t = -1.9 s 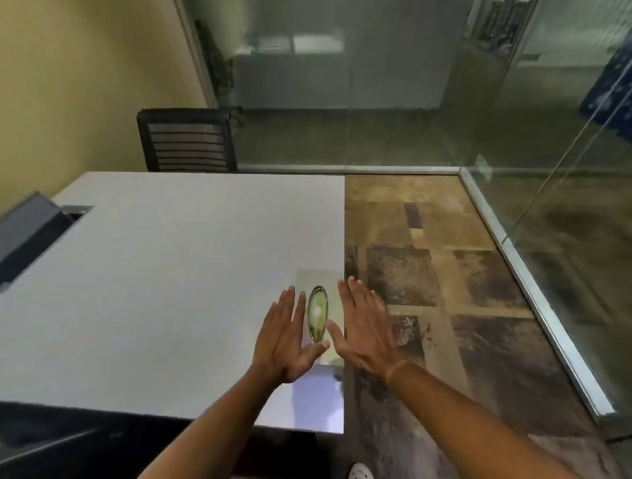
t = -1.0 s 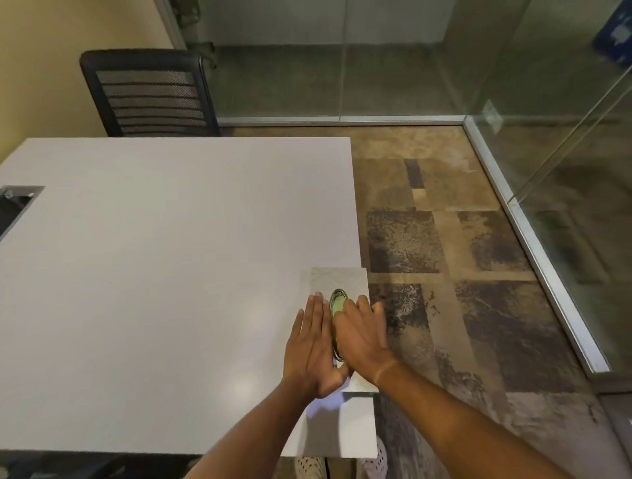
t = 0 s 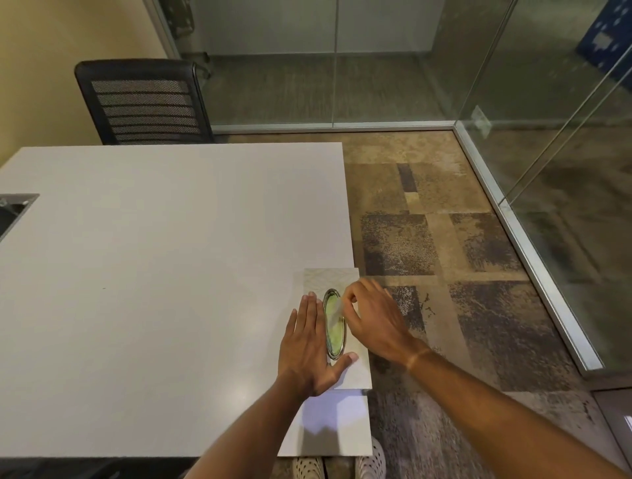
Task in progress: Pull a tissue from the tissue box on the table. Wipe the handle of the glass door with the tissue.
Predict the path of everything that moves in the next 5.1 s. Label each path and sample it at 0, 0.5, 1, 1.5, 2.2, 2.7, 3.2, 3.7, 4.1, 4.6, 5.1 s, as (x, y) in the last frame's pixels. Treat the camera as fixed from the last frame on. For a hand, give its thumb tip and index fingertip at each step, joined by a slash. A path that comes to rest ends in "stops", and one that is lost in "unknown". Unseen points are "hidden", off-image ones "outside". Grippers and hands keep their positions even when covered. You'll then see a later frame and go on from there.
white paper tissue: (338, 312) (344, 301) (365, 258) (368, 259) (361, 263) (356, 254) (383, 283) (565, 317) outside outside outside
left hand: (355, 350)/(322, 299) (356, 350)/(321, 299) (357, 349)/(321, 298) (341, 244)/(354, 258) (317, 221)/(324, 232) (312, 216)/(321, 229) (337, 224)/(340, 232) (506, 275)/(498, 216) outside outside outside
right hand: (345, 298)/(347, 302) (356, 276)/(354, 283) (390, 217)/(381, 228) (383, 211)/(374, 221) (361, 225)/(350, 236) (374, 228)/(367, 246) (409, 232)/(376, 258) (565, 302)/(545, 291) outside outside outside

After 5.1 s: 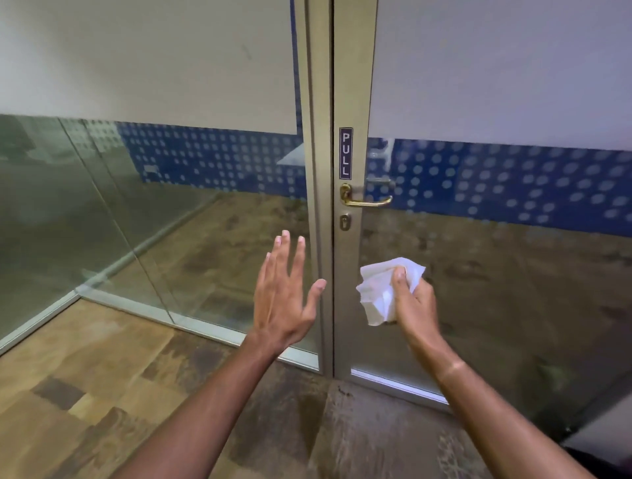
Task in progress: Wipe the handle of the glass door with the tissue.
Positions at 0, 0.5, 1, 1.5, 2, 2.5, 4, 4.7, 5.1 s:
white paper tissue: (386, 288) (382, 213) (358, 183) (342, 183) (348, 191) (350, 198) (396, 204) (333, 207) (349, 184)
left hand: (320, 278)/(298, 237) (324, 220)/(313, 189) (329, 188)/(323, 160) (337, 185)/(324, 155) (332, 183)/(324, 156) stops
right hand: (399, 270)/(384, 287) (382, 205)/(375, 206) (359, 192)/(357, 189) (335, 191)/(340, 189) (343, 212)/(345, 204) (349, 216)/(348, 207) (396, 217)/(388, 200) (343, 214)/(337, 208) (354, 191)/(349, 188)

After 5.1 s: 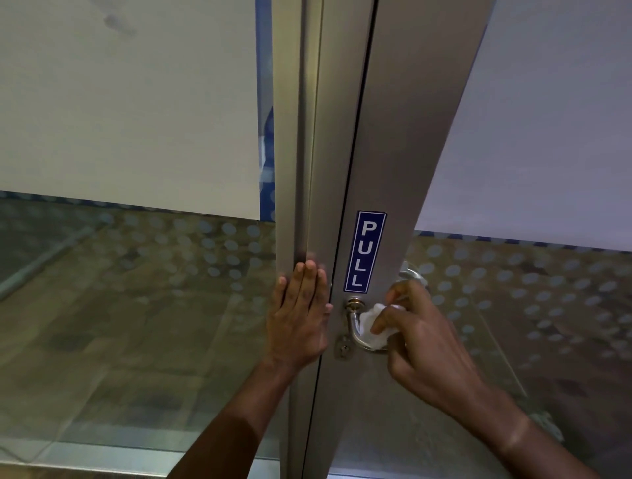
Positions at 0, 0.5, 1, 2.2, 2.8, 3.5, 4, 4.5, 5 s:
white paper tissue: (376, 324) (349, 306) (349, 300) (365, 320) (380, 317) (349, 374) (344, 357) (336, 315) (337, 317)
right hand: (390, 341)/(377, 334) (362, 326)/(353, 301) (350, 328)/(348, 296) (369, 315)/(363, 322) (385, 297)/(382, 298) (333, 372)/(352, 363) (335, 356)/(330, 345) (330, 320)/(337, 313) (329, 327)/(338, 319)

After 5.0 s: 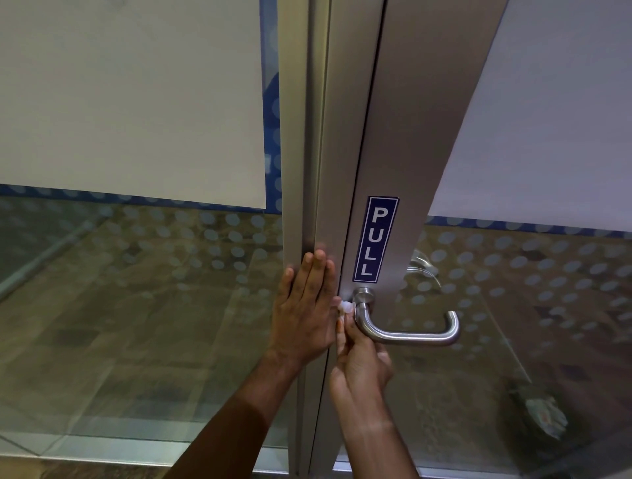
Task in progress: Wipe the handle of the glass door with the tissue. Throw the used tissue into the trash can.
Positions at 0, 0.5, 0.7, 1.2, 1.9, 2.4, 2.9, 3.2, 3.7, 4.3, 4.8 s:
white paper tissue: (347, 308) (350, 317) (358, 319) (377, 318) (361, 339) (403, 357) (497, 397) outside outside outside outside
left hand: (337, 294)/(326, 255) (336, 293)/(326, 255) (335, 293)/(326, 255) (335, 292)/(326, 255) (334, 293)/(325, 254) (359, 334)/(348, 281) (449, 396)/(441, 330) (562, 458)/(552, 380) outside outside outside
right hand: (339, 318)/(348, 309) (349, 320)/(366, 313) (362, 319)/(371, 314) (368, 319)/(380, 307) (360, 345)/(359, 343) (397, 354)/(403, 345) (492, 394)/(503, 380) outside outside outside outside

